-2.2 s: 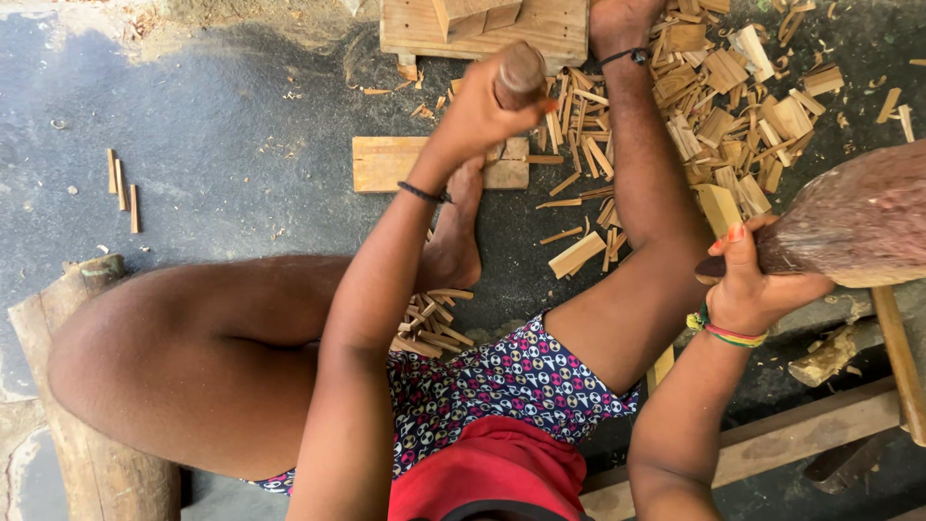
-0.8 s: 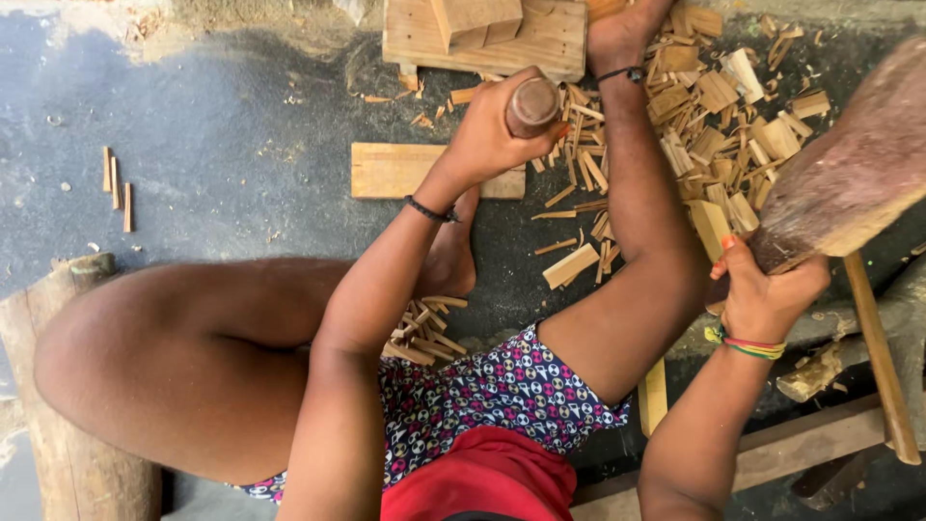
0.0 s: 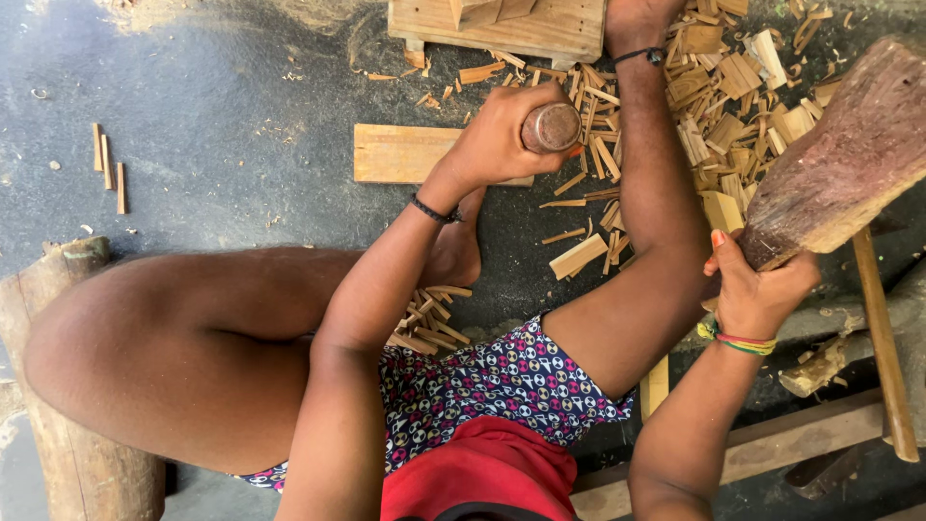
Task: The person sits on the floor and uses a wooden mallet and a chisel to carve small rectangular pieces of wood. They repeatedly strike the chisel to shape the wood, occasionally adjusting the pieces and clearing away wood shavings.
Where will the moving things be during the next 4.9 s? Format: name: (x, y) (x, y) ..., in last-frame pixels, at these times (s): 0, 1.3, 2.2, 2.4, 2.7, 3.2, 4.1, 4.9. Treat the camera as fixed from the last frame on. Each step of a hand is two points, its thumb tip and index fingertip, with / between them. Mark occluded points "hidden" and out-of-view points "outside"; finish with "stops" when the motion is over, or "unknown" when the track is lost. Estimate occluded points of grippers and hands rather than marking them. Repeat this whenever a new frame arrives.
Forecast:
wooden-handled chisel: (548, 130) (554, 106) (544, 121) (548, 115) (561, 116) (569, 116) (528, 104) (540, 94)
wooden mallet: (832, 166) (723, 156) (804, 186) (803, 185) (777, 184) (857, 212) (831, 247) (691, 347)
left hand: (574, 152)/(560, 123) (576, 137)/(570, 103) (571, 150)/(558, 122) (572, 141)/(558, 112) (580, 140)/(570, 105) (578, 145)/(576, 104) (562, 134)/(544, 109) (594, 113)/(556, 94)
right hand: (718, 230)/(742, 235) (714, 215)/(773, 194) (705, 245)/(755, 231) (706, 246)/(760, 228) (695, 249)/(749, 228) (729, 225)/(815, 193) (723, 294)/(769, 290) (693, 356)/(711, 355)

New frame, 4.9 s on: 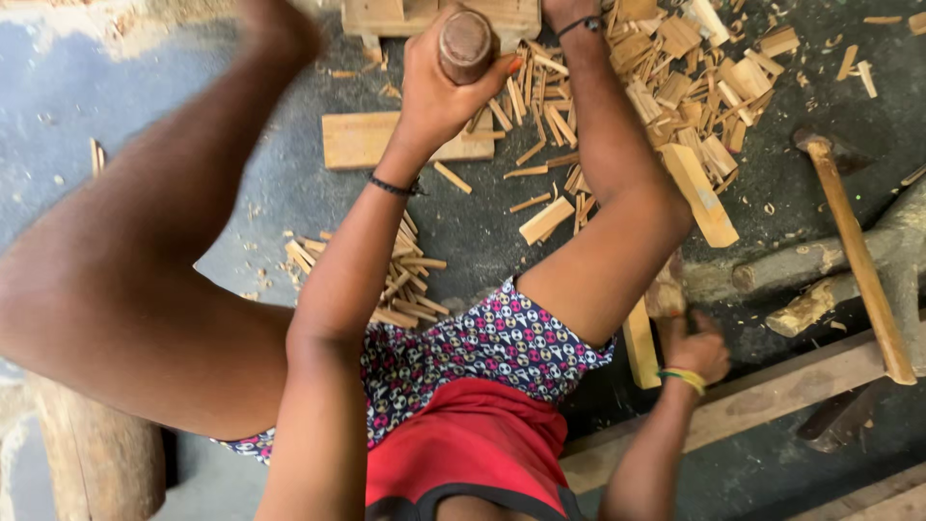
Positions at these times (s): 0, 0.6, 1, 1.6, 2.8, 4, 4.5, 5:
wooden-handled chisel: (466, 52) (261, 23) (262, 28) (264, 21) (294, 22) (320, 34) (339, 41) (330, 36)
bunch of split wooden sticks: hidden (517, 99) (483, 102) (487, 112) (411, 217) hidden hidden hidden
left hand: (516, 63)/(481, 51) outside/(277, 0) (295, 5)/(280, 12) outside/(284, 8) (330, 3)/(305, 11) (353, 18)/(333, 22) (376, 29)/(355, 30) (371, 21)/(348, 23)
right hand: (679, 316)/(697, 314) (496, 117)/(529, 104) (476, 111)/(493, 103) (495, 114)/(499, 108) (424, 228)/(427, 213) (504, 124)/(512, 132) (501, 141)/(513, 143) (504, 149)/(515, 159)

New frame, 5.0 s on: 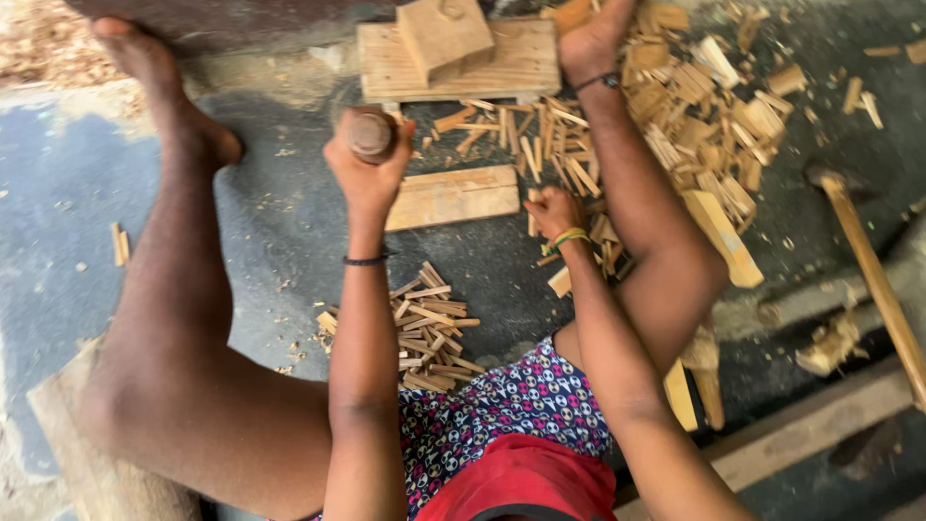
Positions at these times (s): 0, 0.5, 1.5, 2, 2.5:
wooden-handled chisel: (370, 137) (387, 150) (398, 154) (403, 160) (419, 161)
small rectangular wood piece: hidden hidden hidden (658, 135) (710, 103)
left hand: (410, 121)/(388, 124) (429, 133)/(408, 131) (432, 144)/(413, 132) (440, 153)/(423, 140) (463, 147)/(440, 135)
right hand: (526, 204)/(538, 212) (594, 228)/(598, 214) (680, 121)/(705, 123) (650, 152)/(666, 129) (720, 110)/(728, 99)

